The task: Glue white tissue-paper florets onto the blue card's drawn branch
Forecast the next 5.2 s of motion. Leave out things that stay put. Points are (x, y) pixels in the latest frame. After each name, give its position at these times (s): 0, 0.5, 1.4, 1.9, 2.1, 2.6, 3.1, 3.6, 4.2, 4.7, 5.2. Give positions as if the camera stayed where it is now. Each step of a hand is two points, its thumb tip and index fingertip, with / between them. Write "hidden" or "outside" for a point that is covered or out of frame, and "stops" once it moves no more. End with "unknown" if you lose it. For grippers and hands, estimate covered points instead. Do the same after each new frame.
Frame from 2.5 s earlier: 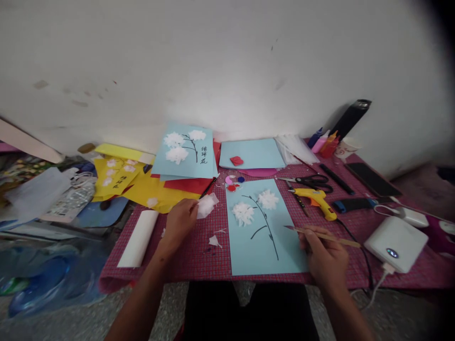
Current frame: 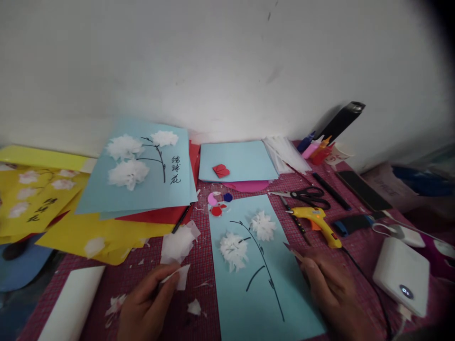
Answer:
wooden-handled pointed craft tool: (313, 268) (314, 291) (356, 327) stops
yellow hot glue gun: (317, 218) (317, 218) (317, 218) (314, 217) (315, 216) (367, 231) (349, 265) (325, 313) (320, 318) (333, 319) (345, 314)
white tissue-paper piece: (178, 277) (172, 274) (205, 283) (233, 283) (235, 280) (238, 274) outside (285, 331) (285, 327) (290, 340) outside
left hand: (176, 276)/(178, 269) (174, 276)/(179, 272) (205, 283)/(203, 289) (236, 286)/(232, 290) (238, 285)/(235, 290) (241, 279)/(240, 273) outside (289, 332)/(287, 335) (280, 322)/(280, 318) outside/(287, 328) outside/(285, 339)
right hand: (304, 262)/(303, 276) (298, 276)/(290, 266) (348, 252)/(338, 240) (317, 228)/(321, 225) (320, 229)/(320, 225) (357, 246)/(353, 241) unknown

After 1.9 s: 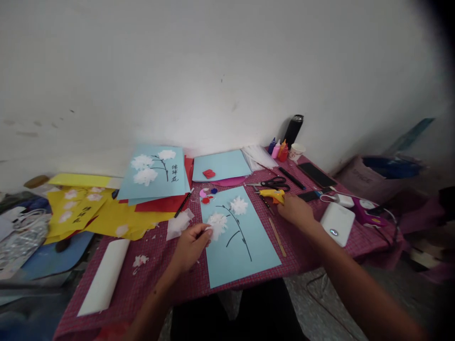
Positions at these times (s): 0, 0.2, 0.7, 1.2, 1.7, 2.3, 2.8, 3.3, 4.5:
yellow hot glue gun: (277, 196) (277, 195) (295, 193) (280, 211) (261, 234) (258, 237) (265, 236) (272, 233) (271, 206)
white tissue-paper piece: (211, 230) (213, 229) (215, 226) (233, 258) (241, 250) (243, 250) (244, 253) (247, 263) (246, 264)
left hand: (212, 229)/(212, 237) (214, 229)/(214, 237) (215, 226)/(218, 228) (229, 252)/(233, 260) (241, 246)/(245, 255) (241, 249)/(243, 251) (243, 251)/(244, 250) (244, 257)/(243, 257) (240, 261)/(246, 263)
right hand: (278, 203)/(283, 202) (280, 203)/(282, 202) (289, 202)/(291, 202) unknown

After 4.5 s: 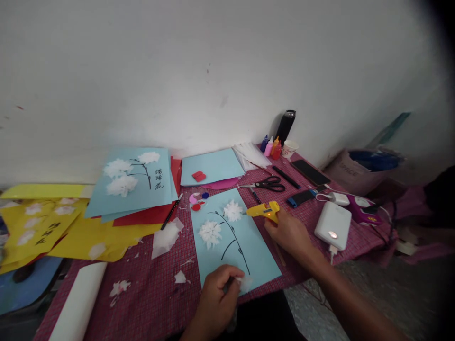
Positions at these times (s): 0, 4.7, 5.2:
yellow hot glue gun: (267, 210) (222, 185) (222, 185)
right hand: (269, 220)/(274, 219) (241, 190)/(238, 189) (239, 190)/(236, 188)

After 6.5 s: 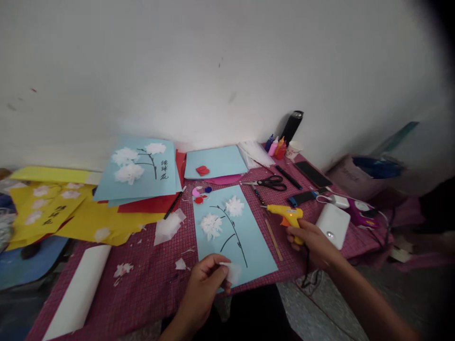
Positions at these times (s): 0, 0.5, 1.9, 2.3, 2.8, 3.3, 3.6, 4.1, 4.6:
wooden-handled pointed craft tool: (273, 238) (273, 238) (255, 277) (257, 281) (251, 286) (241, 303) (234, 306) (242, 297) (243, 294)
yellow hot glue gun: (289, 216) (276, 203) (279, 205) stops
white tissue-paper piece: (232, 274) (232, 278) (231, 264) (231, 273) (229, 289) (217, 306) (208, 308) (179, 257) (180, 255)
left hand: (229, 266)/(229, 266) (230, 270)/(230, 270) (224, 273)/(231, 256) (228, 273)/(235, 268) (228, 285)/(235, 287) (217, 304)/(226, 305) (208, 309)/(216, 309) (179, 258)/(186, 254) (155, 258)/(168, 250)
right hand: (285, 226)/(288, 229) (281, 212)/(283, 212) (256, 281)/(256, 290) (256, 284)/(256, 294) (257, 293)/(249, 295) (241, 308)/(236, 314) (231, 313)/(227, 323) (235, 300)/(230, 308) (237, 300)/(229, 304)

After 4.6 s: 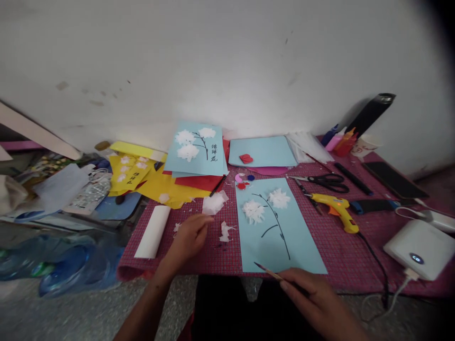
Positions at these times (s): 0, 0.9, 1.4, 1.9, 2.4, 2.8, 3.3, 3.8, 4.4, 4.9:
wooden-handled pointed craft tool: (286, 281) (268, 257) (262, 252) (266, 257) (265, 268) (268, 279) (271, 279) (291, 271) (319, 237) (321, 237)
white tissue-paper piece: hidden (220, 220) (237, 237) (243, 239) (244, 253) (246, 268) (247, 270) (231, 247) (217, 229) (216, 227)
left hand: (205, 225)/(215, 221) (216, 216)/(214, 221) (230, 233)/(235, 231) (239, 240)/(243, 238) (241, 251)/(245, 251) (242, 267)/(248, 268) (242, 264)/(245, 269) (227, 244)/(230, 246) (216, 235)/(218, 231) (253, 197)/(256, 199)
right hand: (281, 283)/(271, 284) (264, 260)/(254, 254) (262, 255)/(252, 253) (264, 260)/(257, 262) (268, 272)/(257, 269) (260, 276)/(260, 283) (262, 278)/(267, 295) (290, 268)/(283, 274) (337, 228)/(330, 223) (343, 217)/(343, 210)

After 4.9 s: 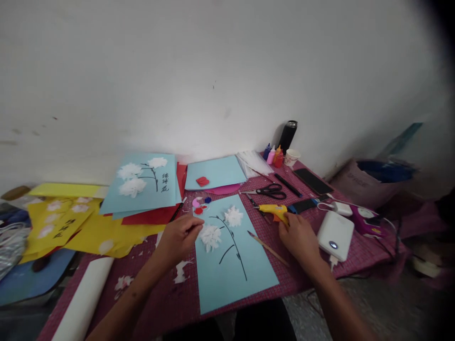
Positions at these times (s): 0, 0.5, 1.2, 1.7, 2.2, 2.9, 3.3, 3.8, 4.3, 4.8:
yellow hot glue gun: (277, 212) (277, 213) (277, 213) (277, 213) (277, 213) (277, 213) (283, 210) (326, 258) (289, 246) (277, 245)
translucent hot glue stick: hidden hidden hidden hidden hidden (221, 232) (220, 252) (219, 249) (218, 275) (241, 331)
left hand: (200, 226)/(204, 226) (158, 267)/(164, 259) (161, 270)/(171, 264) (164, 266)/(169, 263) (165, 264)/(172, 262) (245, 250)/(249, 260) (241, 261)/(244, 272) (237, 253)/(239, 251) (251, 271)/(253, 266) (263, 295)/(278, 292)
right hand: (285, 223)/(284, 216) (273, 188)/(274, 188) (257, 168)/(261, 165) (254, 166)/(259, 162) unknown

